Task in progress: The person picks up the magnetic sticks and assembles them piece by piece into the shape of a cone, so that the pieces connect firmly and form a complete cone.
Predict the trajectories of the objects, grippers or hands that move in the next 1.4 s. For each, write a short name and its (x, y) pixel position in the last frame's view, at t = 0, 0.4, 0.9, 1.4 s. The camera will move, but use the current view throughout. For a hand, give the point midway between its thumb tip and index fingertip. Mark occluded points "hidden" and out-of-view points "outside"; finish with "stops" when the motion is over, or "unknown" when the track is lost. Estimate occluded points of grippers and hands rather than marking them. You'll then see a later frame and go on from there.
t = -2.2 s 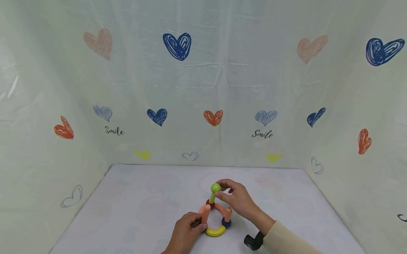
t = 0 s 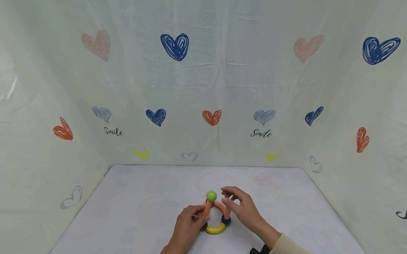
left hand: (206, 215) (209, 197) (213, 198) (213, 202)
right hand: (219, 196) (226, 210) (218, 212) (217, 213)

